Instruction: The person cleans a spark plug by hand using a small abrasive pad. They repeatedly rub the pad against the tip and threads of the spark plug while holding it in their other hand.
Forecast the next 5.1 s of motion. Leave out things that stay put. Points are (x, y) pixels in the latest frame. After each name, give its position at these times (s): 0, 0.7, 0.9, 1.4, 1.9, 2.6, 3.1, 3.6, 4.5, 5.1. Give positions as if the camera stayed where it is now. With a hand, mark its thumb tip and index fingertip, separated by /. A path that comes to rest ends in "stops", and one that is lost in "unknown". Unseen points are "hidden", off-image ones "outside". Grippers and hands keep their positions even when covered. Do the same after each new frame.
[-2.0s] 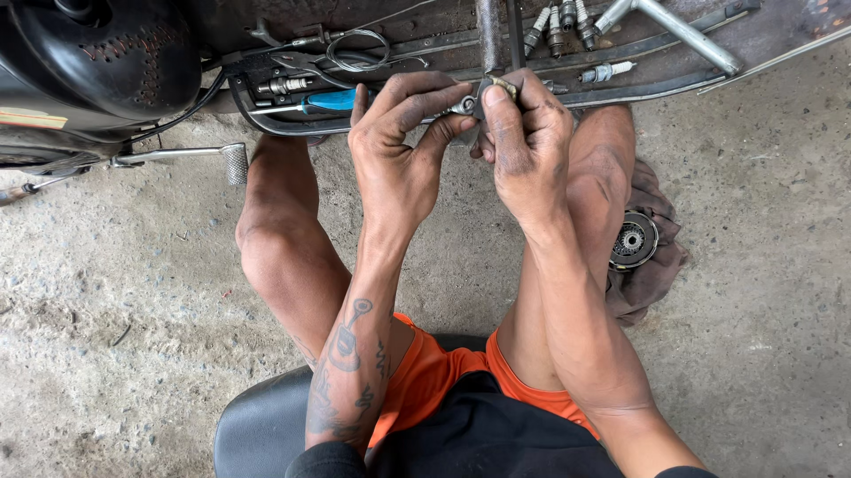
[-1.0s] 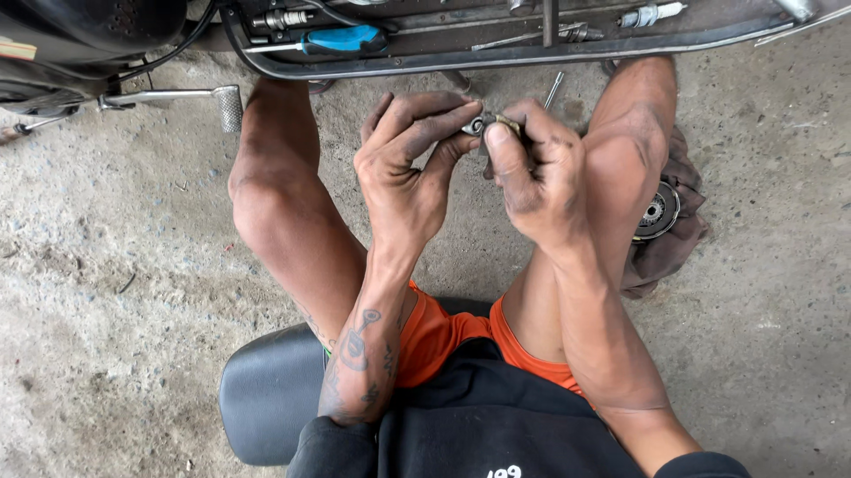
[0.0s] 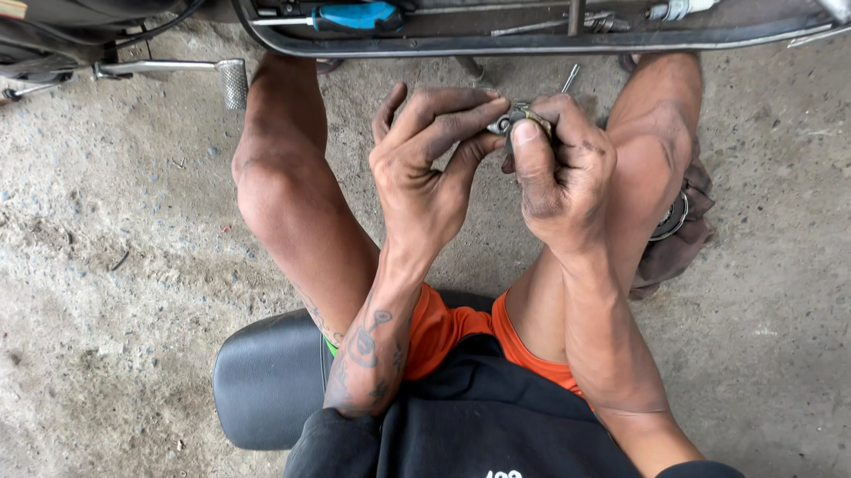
small folded abrasive pad: (528, 117) (535, 105) (530, 111) (528, 112) (529, 113) (533, 105) (534, 97) (558, 105) (544, 116) (541, 121)
left hand: (502, 132)/(504, 109) (507, 130)/(508, 108) (504, 130)/(501, 105) (502, 124)/(499, 102) (502, 124)/(503, 101) (504, 129)/(503, 107) (506, 130)/(508, 111) (508, 133)/(486, 118) (509, 142)/(521, 115) (507, 132)/(513, 109)
right hand: (527, 121)/(522, 142) (532, 108)/(528, 129) (522, 116)/(520, 139) (521, 115)/(524, 145) (522, 112)/(516, 138) (524, 105)/(516, 125) (532, 96)/(525, 124) (558, 110)/(557, 130) (543, 124)/(544, 141) (535, 125)/(538, 145)

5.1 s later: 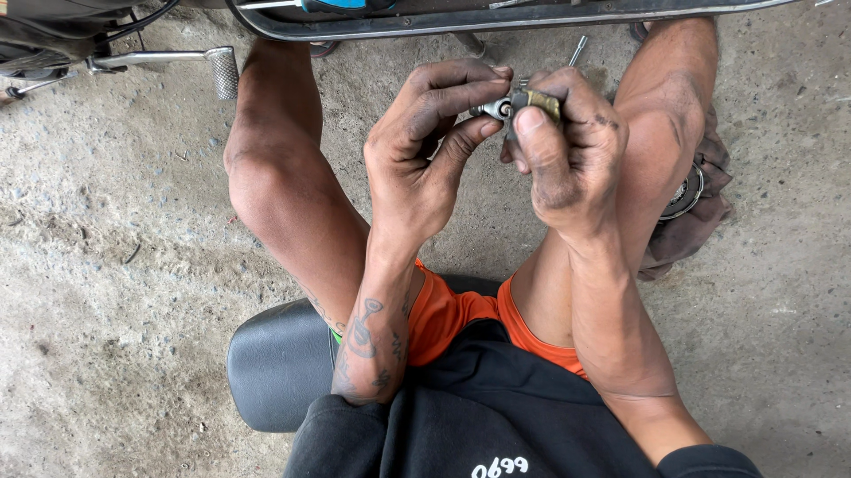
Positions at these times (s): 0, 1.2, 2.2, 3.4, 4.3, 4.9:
spark plug: (495, 109) (500, 103) (476, 85) (458, 98) (469, 112) (471, 116)
small folded abrasive pad: (533, 104) (554, 81) (511, 65) (509, 92) (516, 108) (516, 112)
left hand: (496, 118)/(501, 93) (496, 117)/(486, 116) (468, 96)/(484, 59) (480, 105)/(475, 71) (496, 117)/(495, 88) (497, 121)/(494, 95)
right hand: (527, 109)/(532, 129) (549, 87)/(549, 106) (503, 81)/(503, 92) (520, 78)/(510, 96) (524, 82)/(525, 101) (522, 86)/(523, 112)

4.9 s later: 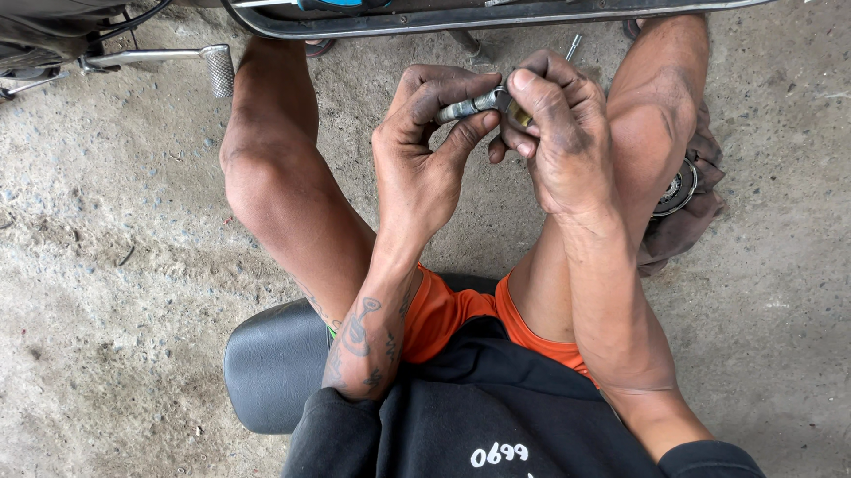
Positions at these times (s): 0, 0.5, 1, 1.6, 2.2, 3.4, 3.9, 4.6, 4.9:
spark plug: (468, 108) (462, 105) (460, 103) (469, 104) (450, 94) (473, 100) (472, 101) (424, 107) (429, 101)
small folded abrasive pad: (513, 104) (505, 110) (504, 109) (530, 79) (526, 71) (533, 68) (565, 63) (487, 88) (486, 90)
left hand: (494, 113)/(491, 87) (491, 113)/(484, 84) (489, 111)/(482, 82) (497, 113)/(489, 81) (432, 87)/(452, 49) (483, 121)/(477, 86) (488, 118)/(478, 81) (466, 100)/(462, 101) (465, 95)/(469, 79)
right hand: (519, 78)/(520, 103) (512, 82)/(511, 111) (510, 79)/(506, 113) (538, 49)/(531, 72) (533, 60)/(548, 29) (538, 69)/(543, 56) (543, 71)/(545, 55) (492, 90)/(476, 61) (497, 86)/(496, 76)

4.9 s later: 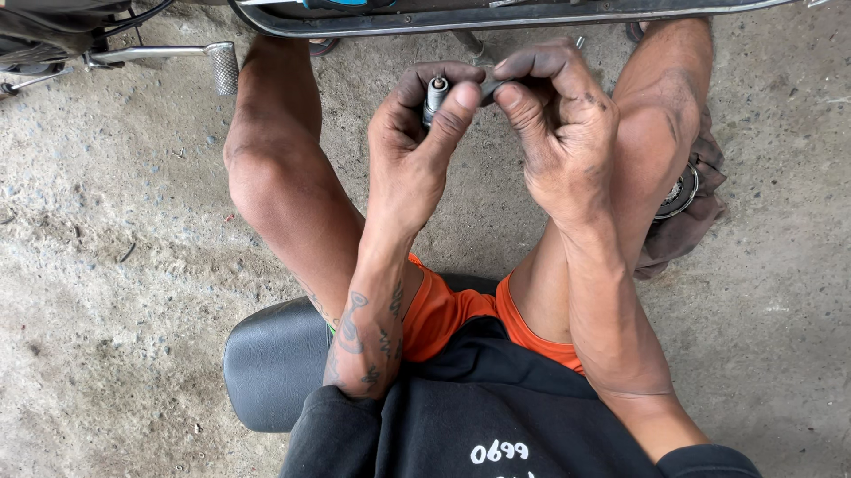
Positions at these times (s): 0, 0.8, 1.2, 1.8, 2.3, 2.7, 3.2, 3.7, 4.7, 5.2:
spark plug: (435, 100) (427, 108) (430, 106) (427, 104) (445, 107) (462, 99) (462, 98) (470, 100) (469, 109) (466, 120)
small folded abrasive pad: (492, 89) (489, 85) (493, 84) (487, 91) (534, 76) (518, 84) (503, 81) (513, 77) (514, 87) (499, 104)
left hand: (471, 94)/(475, 78) (472, 95)/(470, 81) (476, 94)/(471, 85) (470, 93)/(464, 95) (469, 107)/(483, 59) (480, 103)/(479, 59) (477, 102)/(471, 53) (479, 106)/(472, 81) (479, 115)/(482, 96) (460, 109)/(465, 120)
right hand: (503, 85)/(502, 75) (487, 93)/(489, 72) (492, 91)/(494, 75) (488, 95)/(487, 83) (520, 76)/(535, 66) (499, 85)/(503, 84) (503, 80)/(496, 62) (501, 78)/(516, 73) (502, 92)/(506, 87) (483, 104)/(490, 106)

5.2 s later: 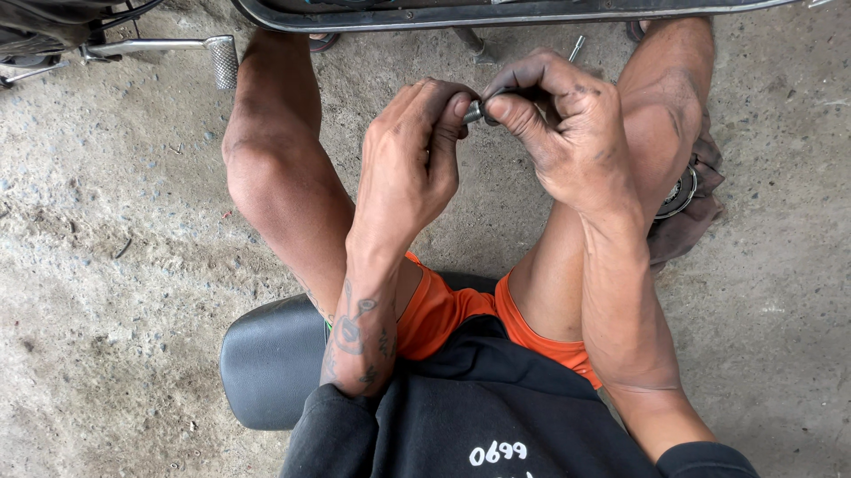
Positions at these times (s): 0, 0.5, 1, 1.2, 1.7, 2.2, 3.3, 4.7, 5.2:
spark plug: (471, 113) (462, 110) (453, 129) (454, 120) (464, 99) (466, 87) (476, 90) (470, 97) (476, 93)
small folded abrasive pad: (503, 98) (508, 91) (493, 107) (494, 97) (542, 100) (523, 74) (522, 64) (512, 81) (516, 77)
left hand: (465, 101)/(469, 113) (468, 114)/(476, 108) (448, 102)/(457, 147) (444, 86)/(465, 104) (473, 115)/(489, 88) (489, 95)/(477, 63) (484, 98)/(483, 66) (473, 99)/(478, 102) (477, 93)/(483, 92)
right hand: (487, 97)/(494, 100) (489, 89)/(497, 94) (474, 117)/(474, 110) (487, 106)/(482, 93) (545, 104)/(548, 91) (514, 77)/(511, 69) (508, 66)/(511, 62) (496, 79)/(492, 83) (499, 79)/(495, 82)

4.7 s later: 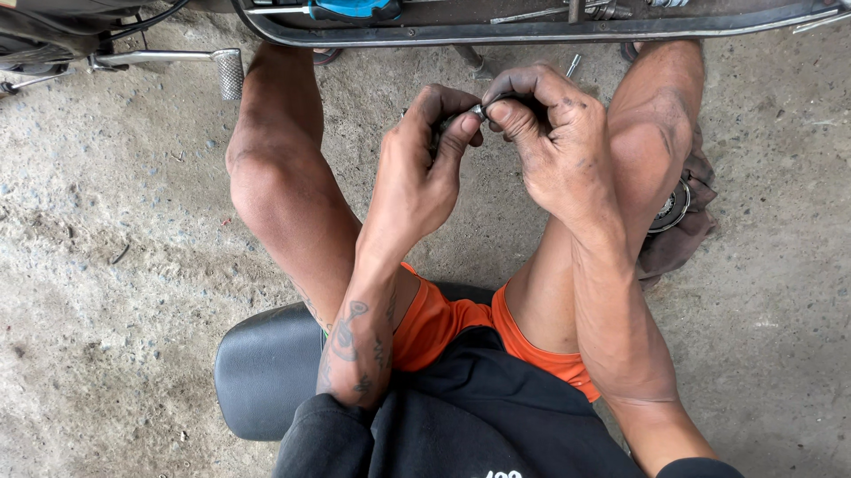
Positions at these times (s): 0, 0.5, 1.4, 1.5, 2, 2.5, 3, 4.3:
small folded abrasive pad: (508, 101) (512, 97) (510, 94) (512, 100) (529, 112) (520, 108) (506, 103) (542, 94)
left hand: (471, 117)/(475, 120) (475, 112)/(480, 110) (478, 120)/(480, 104) (478, 118)/(480, 116) (472, 130)/(482, 106) (480, 125)/(490, 98) (468, 123)/(475, 107) (484, 121)/(489, 92)
right hand: (493, 99)/(489, 103) (496, 99)/(492, 101) (498, 96)/(494, 95) (500, 105)/(497, 99) (528, 112)/(529, 106) (512, 110)/(515, 102) (492, 104)/(491, 105) (537, 93)/(535, 90)

